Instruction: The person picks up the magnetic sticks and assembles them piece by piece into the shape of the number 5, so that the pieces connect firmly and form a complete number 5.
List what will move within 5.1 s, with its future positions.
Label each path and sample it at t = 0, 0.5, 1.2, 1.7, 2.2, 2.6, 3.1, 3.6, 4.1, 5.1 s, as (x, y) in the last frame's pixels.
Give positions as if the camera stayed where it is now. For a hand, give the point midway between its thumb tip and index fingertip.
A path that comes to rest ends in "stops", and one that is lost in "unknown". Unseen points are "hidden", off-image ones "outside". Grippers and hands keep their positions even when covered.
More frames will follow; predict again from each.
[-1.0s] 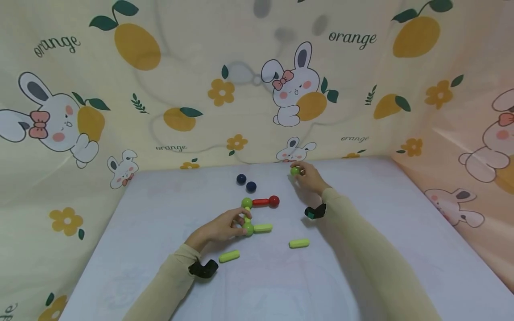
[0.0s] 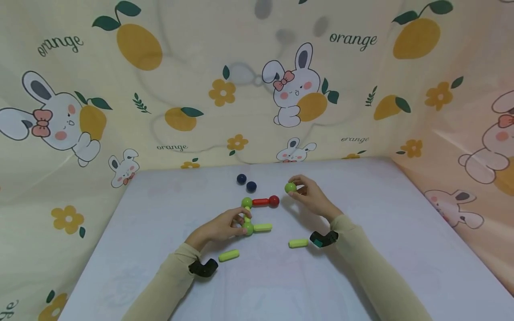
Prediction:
green magnetic ball: (291, 188) (287, 201) (281, 219) (277, 224) stops
lime green magnetic stick: (299, 243) (299, 243) (299, 243) (299, 243) (299, 243) (299, 243) (297, 244) (294, 236) (281, 241) (280, 242)
right hand: (293, 187) (292, 201) (284, 219) (280, 225) (280, 226) (295, 226) (299, 241) (296, 237) (286, 240) (284, 241)

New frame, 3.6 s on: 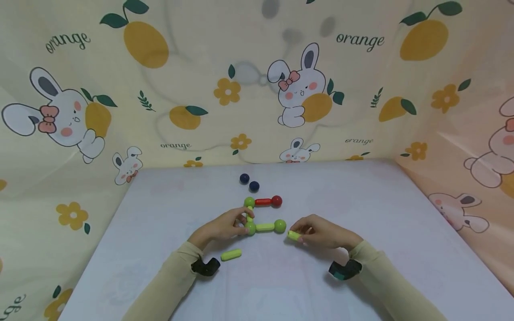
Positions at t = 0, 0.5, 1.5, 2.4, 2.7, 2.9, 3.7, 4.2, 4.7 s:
lime green magnetic stick: (296, 236) (283, 242) stops
left hand: (257, 224) (257, 224) (257, 224) (257, 224) (257, 224) (257, 224) (257, 224) (251, 216) (244, 190)
right hand: (298, 237) (288, 240) (286, 242) (287, 241) (286, 240) (288, 236) (286, 223) stops

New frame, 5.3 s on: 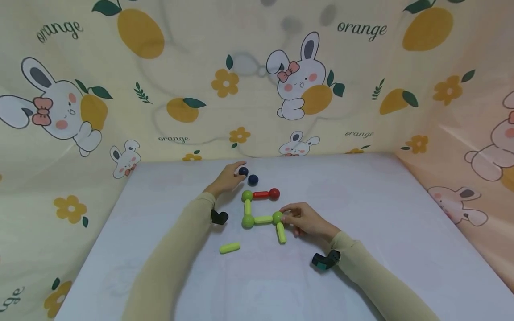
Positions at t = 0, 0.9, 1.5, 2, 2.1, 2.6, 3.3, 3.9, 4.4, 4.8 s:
dark blue magnetic ball: (243, 172) (232, 176) (233, 180) (242, 190) (247, 194) (269, 225) (280, 247) stops
left hand: (250, 169) (241, 176) (243, 180) (252, 190) (257, 195) (278, 226) (289, 249) (290, 247) (284, 239) (274, 229)

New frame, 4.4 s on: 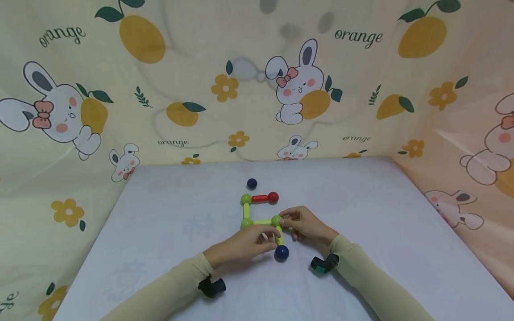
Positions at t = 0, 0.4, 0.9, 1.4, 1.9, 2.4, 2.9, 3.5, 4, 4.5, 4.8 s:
lime green magnetic stick: (229, 252) (229, 252) (229, 252) (229, 252) (228, 252) (230, 251) (238, 248) (250, 249) (260, 251) (266, 252) (267, 252)
left hand: (283, 243) (273, 233) (255, 232) (239, 242) (234, 252) (233, 252) (242, 247) (254, 250) (264, 251) (269, 253) (271, 252)

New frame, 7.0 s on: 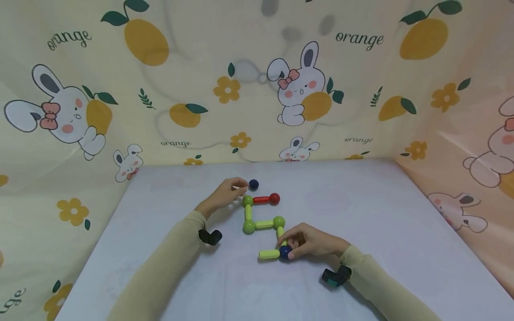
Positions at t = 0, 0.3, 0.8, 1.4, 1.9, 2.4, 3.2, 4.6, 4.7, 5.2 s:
dark blue magnetic ball: (254, 185) (254, 185) (253, 185) (250, 187) (244, 186) (239, 188) (240, 209) (250, 254) stops
left hand: (253, 187) (255, 183) (259, 182) (257, 185) (252, 185) (246, 186) (246, 207) (256, 254) stops

